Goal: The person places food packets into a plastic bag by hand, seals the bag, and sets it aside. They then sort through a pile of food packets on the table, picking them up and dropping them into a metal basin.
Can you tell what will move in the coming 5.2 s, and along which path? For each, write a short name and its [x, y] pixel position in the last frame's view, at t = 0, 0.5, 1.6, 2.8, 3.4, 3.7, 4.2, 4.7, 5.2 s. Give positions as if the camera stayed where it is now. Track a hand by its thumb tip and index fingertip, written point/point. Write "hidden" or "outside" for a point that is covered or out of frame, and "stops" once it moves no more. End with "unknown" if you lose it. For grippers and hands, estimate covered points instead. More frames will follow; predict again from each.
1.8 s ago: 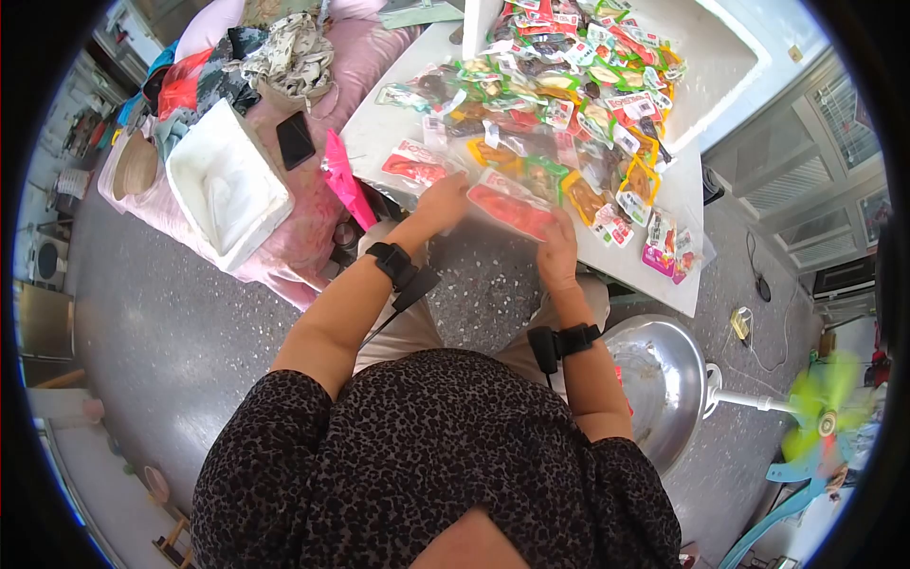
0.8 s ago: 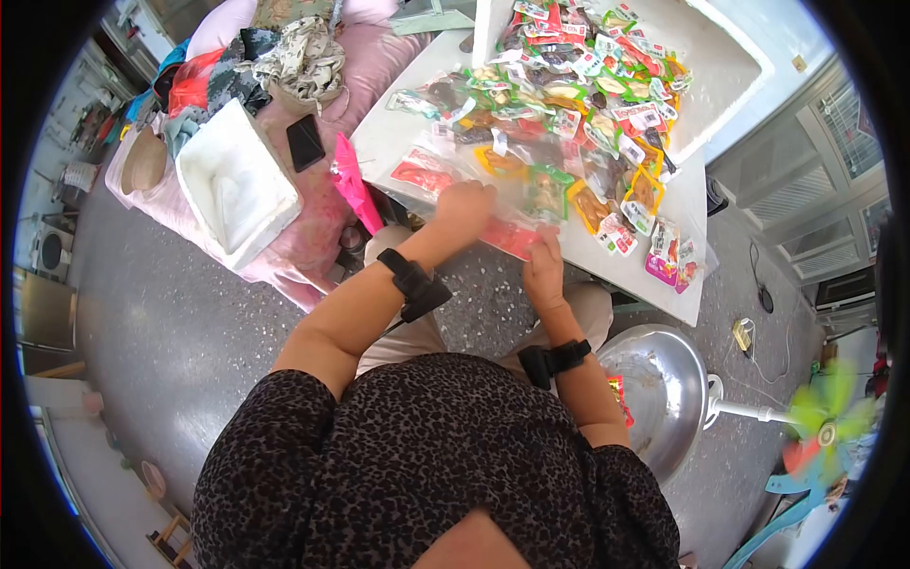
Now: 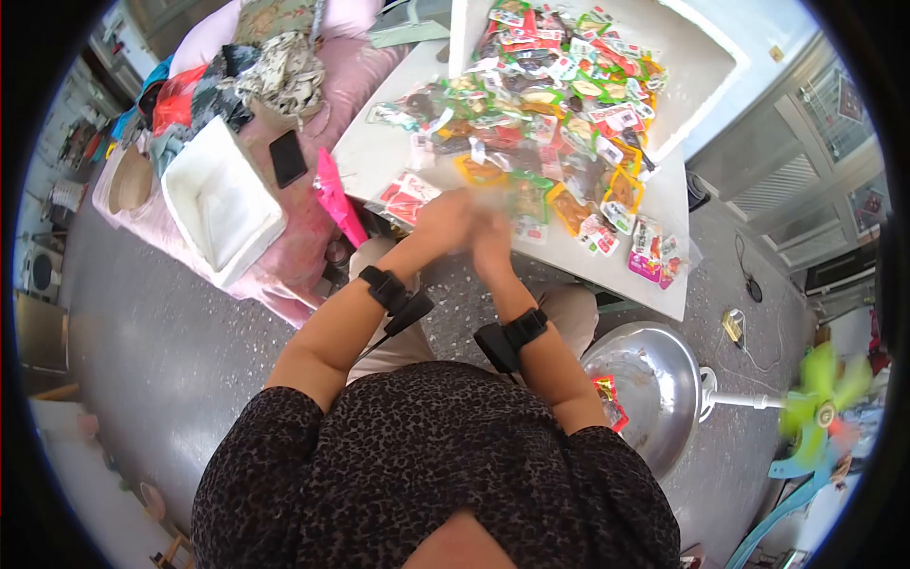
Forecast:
red snack packet: [550, 159] hidden [562, 139] [560, 189] [557, 195] [556, 194] [516, 217] [475, 208] [417, 195]
right hand: [469, 218]/[469, 208] [551, 162]/[550, 159] [560, 138]/[562, 134] [573, 208]/[567, 201] [570, 187]/[577, 191] [567, 186]/[564, 185] [532, 225]/[531, 216] [483, 217]/[476, 208] [458, 207]/[451, 206]

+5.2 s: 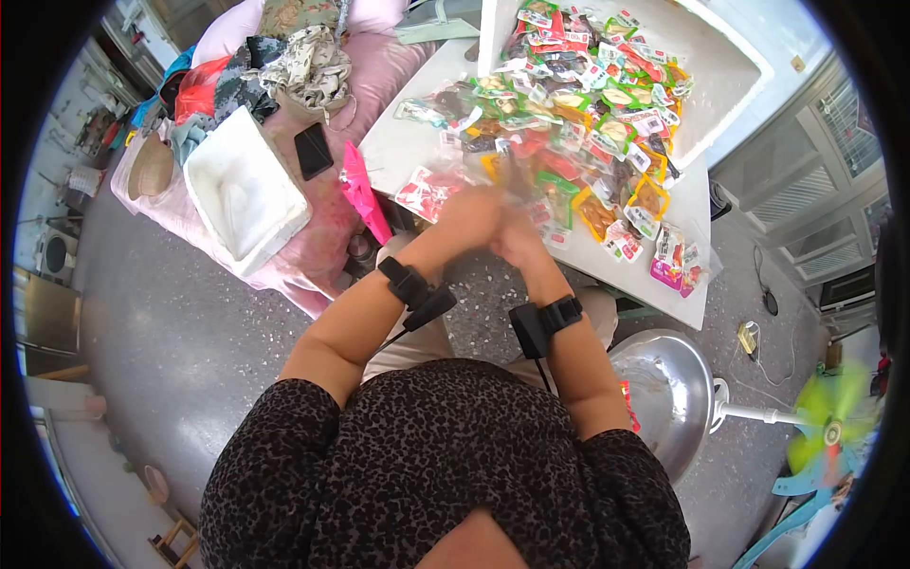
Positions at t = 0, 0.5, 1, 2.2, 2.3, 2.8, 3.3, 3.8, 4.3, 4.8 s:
clear zip bag with red packets: [437, 193] [442, 189] [462, 203] [600, 349] [629, 363] [640, 412] [595, 408] hidden hidden hidden
left hand: [498, 210]/[493, 205] [479, 182]/[476, 184] [484, 189]/[484, 192] [592, 381]/[600, 368] [586, 359]/[594, 352] [513, 300]/[514, 296] [465, 272]/[465, 270] [323, 222]/[316, 215] [236, 224]/[230, 220] [224, 191]/[227, 194]
right hand: [486, 206]/[479, 204] [499, 205]/[494, 202] [492, 204]/[485, 203] [629, 348]/[623, 348] [669, 374]/[664, 373] [665, 410]/[664, 412] [621, 424]/[625, 425] [588, 313]/[599, 301] [572, 313]/[577, 300] [569, 310]/[575, 298]

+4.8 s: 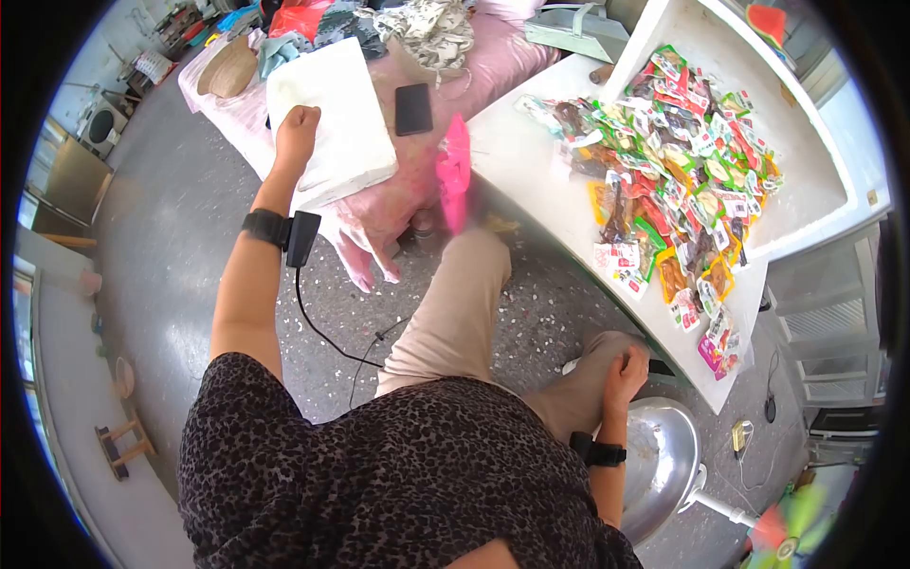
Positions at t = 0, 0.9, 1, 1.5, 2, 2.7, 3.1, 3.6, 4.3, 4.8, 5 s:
clear zip bag: [311, 125] [592, 289] [581, 317] [576, 312] [561, 287] [568, 304] [576, 318] [563, 277] [564, 237] [548, 154] [544, 182]
left hand: [315, 112]/[317, 116] [553, 253]/[563, 262] [564, 286]/[571, 297] [556, 271]/[567, 289] [583, 322]/[573, 320] [580, 314]/[571, 318] [570, 323]/[565, 325] [556, 277]/[554, 270] [558, 205]/[561, 200] [570, 168]/[571, 164] [570, 212]/[568, 211]
right hand: [620, 358]/[630, 349] [643, 316]/[633, 304] [634, 295]/[630, 282] [569, 343]/[581, 326] [576, 327]/[579, 320] [573, 337]/[573, 323] [577, 328]/[572, 322] [571, 286]/[573, 280] [588, 211]/[597, 206] [613, 205]/[630, 205] [614, 210]/[631, 203]

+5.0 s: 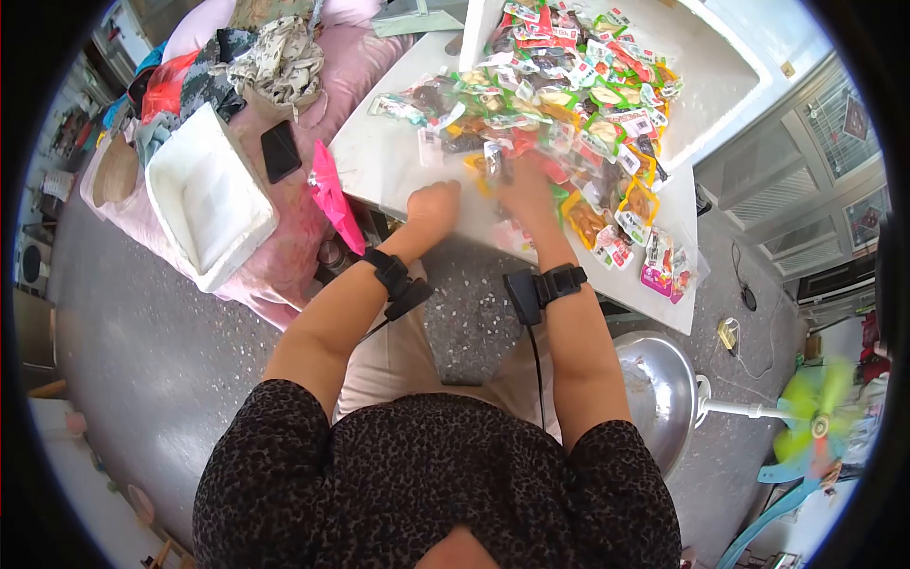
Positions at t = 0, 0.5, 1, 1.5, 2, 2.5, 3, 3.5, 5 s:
clear zip bag: [415, 178] [436, 215] [433, 204] [452, 194] [436, 176] [432, 174] [433, 172] [430, 173] [435, 180]
clear packet of dark meat: [498, 174] [501, 211] [487, 197] [502, 214] [445, 172] [439, 174] [440, 173] [441, 174] [425, 169]
clear packet of dark meat: [609, 184] [609, 184] [609, 184] [609, 184] [609, 184] [613, 180] [617, 178] [638, 170] [502, 237]
left hand: [452, 197]/[450, 196] [456, 195]/[456, 191] [470, 207]/[473, 205] [470, 206]/[471, 201] [495, 212]/[492, 204] [478, 213]/[480, 206] [478, 214]/[478, 209] [478, 212]/[477, 210] [472, 198]/[476, 195]
right hand: [495, 178]/[514, 163] [506, 219]/[485, 203] [496, 207]/[502, 184] [538, 234]/[549, 220] [496, 197]/[489, 195] [598, 193]/[602, 183] [612, 207]/[614, 204] [672, 165]/[668, 164] [516, 247]/[517, 228]

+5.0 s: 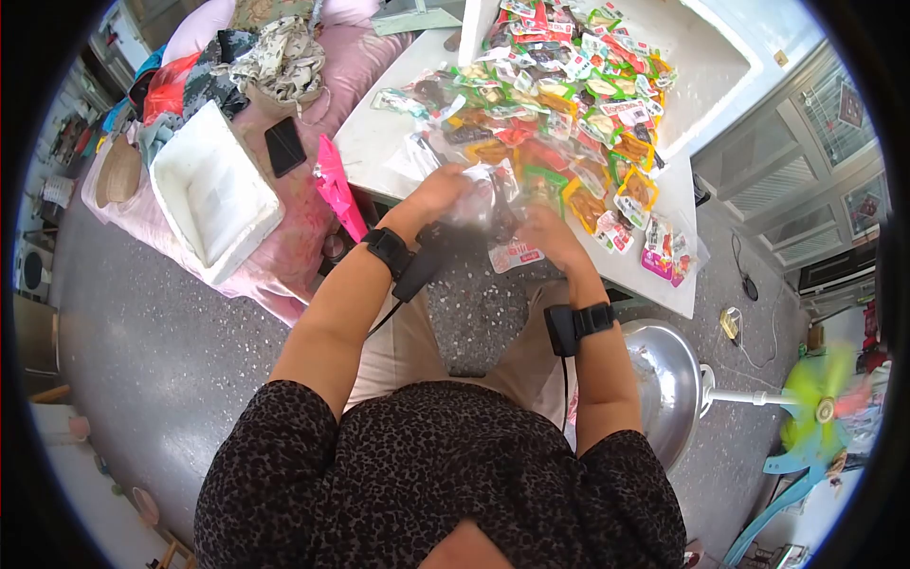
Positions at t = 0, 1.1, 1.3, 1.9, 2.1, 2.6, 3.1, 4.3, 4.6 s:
clear zip bag: [438, 168] [429, 173] [430, 176] [422, 180] [420, 181] [415, 189] [414, 168] [407, 171] [405, 173]
clear packet of dark meat: [428, 158] [427, 164] [425, 170] [419, 172] [418, 176] hidden hidden hidden hidden
clear packet of dark meat: [505, 220] [523, 244] [512, 248] [516, 242] [504, 232] [447, 205] hidden hidden hidden
clear packet of dark meat: [468, 134] [468, 134] [468, 134] [468, 134] [468, 134] [468, 134] [468, 134] [462, 120] [471, 108]
left hand: [475, 184]/[478, 182] [490, 188]/[489, 173] [487, 190]/[487, 176] [480, 192]/[481, 180] [486, 211]/[490, 198] [481, 205]/[479, 189] [470, 175]/[473, 158] [460, 202]/[464, 189] [470, 192]/[456, 190]
right hand: [518, 231]/[519, 213] [549, 244]/[550, 229] [537, 246]/[535, 232] [541, 235]/[536, 219] [516, 221]/[512, 203] [481, 217]/[476, 217] [464, 183]/[460, 179] [460, 131]/[460, 124] [489, 103]/[488, 106]

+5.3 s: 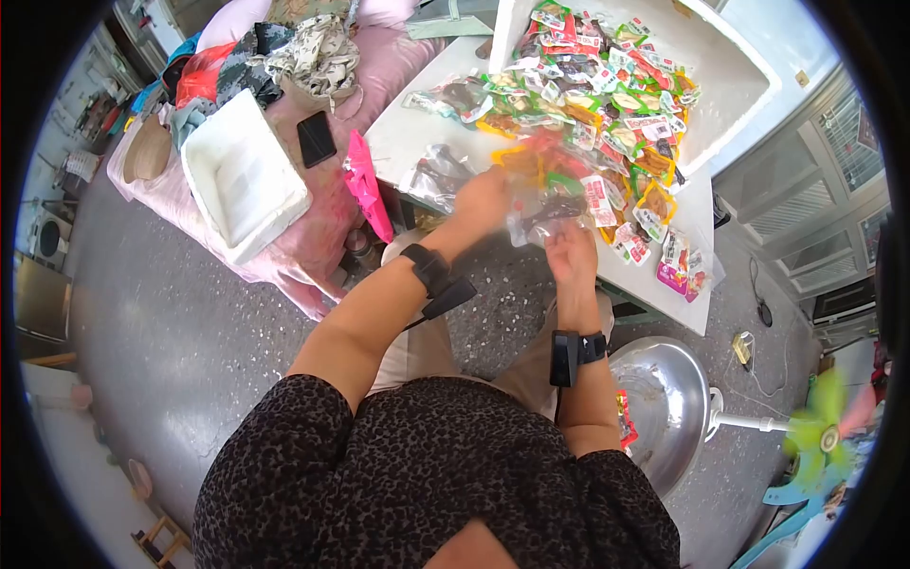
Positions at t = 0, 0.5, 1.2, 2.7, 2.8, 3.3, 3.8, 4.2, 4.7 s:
clear zip bag: [442, 179] [449, 184] [449, 190] [482, 184] [482, 185] [502, 236] [501, 266] [494, 297] [507, 299]
clear packet of dark meat: [556, 213] [535, 211] [484, 195] hidden hidden hidden hidden hidden hidden
left hand: [510, 186]/[501, 186] [517, 209]/[513, 201] [519, 204]/[513, 197] [524, 212]/[523, 208] [527, 219]/[526, 209] [494, 229]/[512, 196] [496, 250]/[503, 224] [478, 280]/[496, 255] [482, 284]/[496, 264]
right hand: [564, 219]/[571, 212] [525, 216]/[527, 198] [515, 200]/[510, 188] [518, 185]/[511, 172] [522, 186]/[514, 175] [530, 206]/[526, 200] [566, 261]/[560, 221] [559, 301]/[570, 294] [559, 310]/[569, 301]

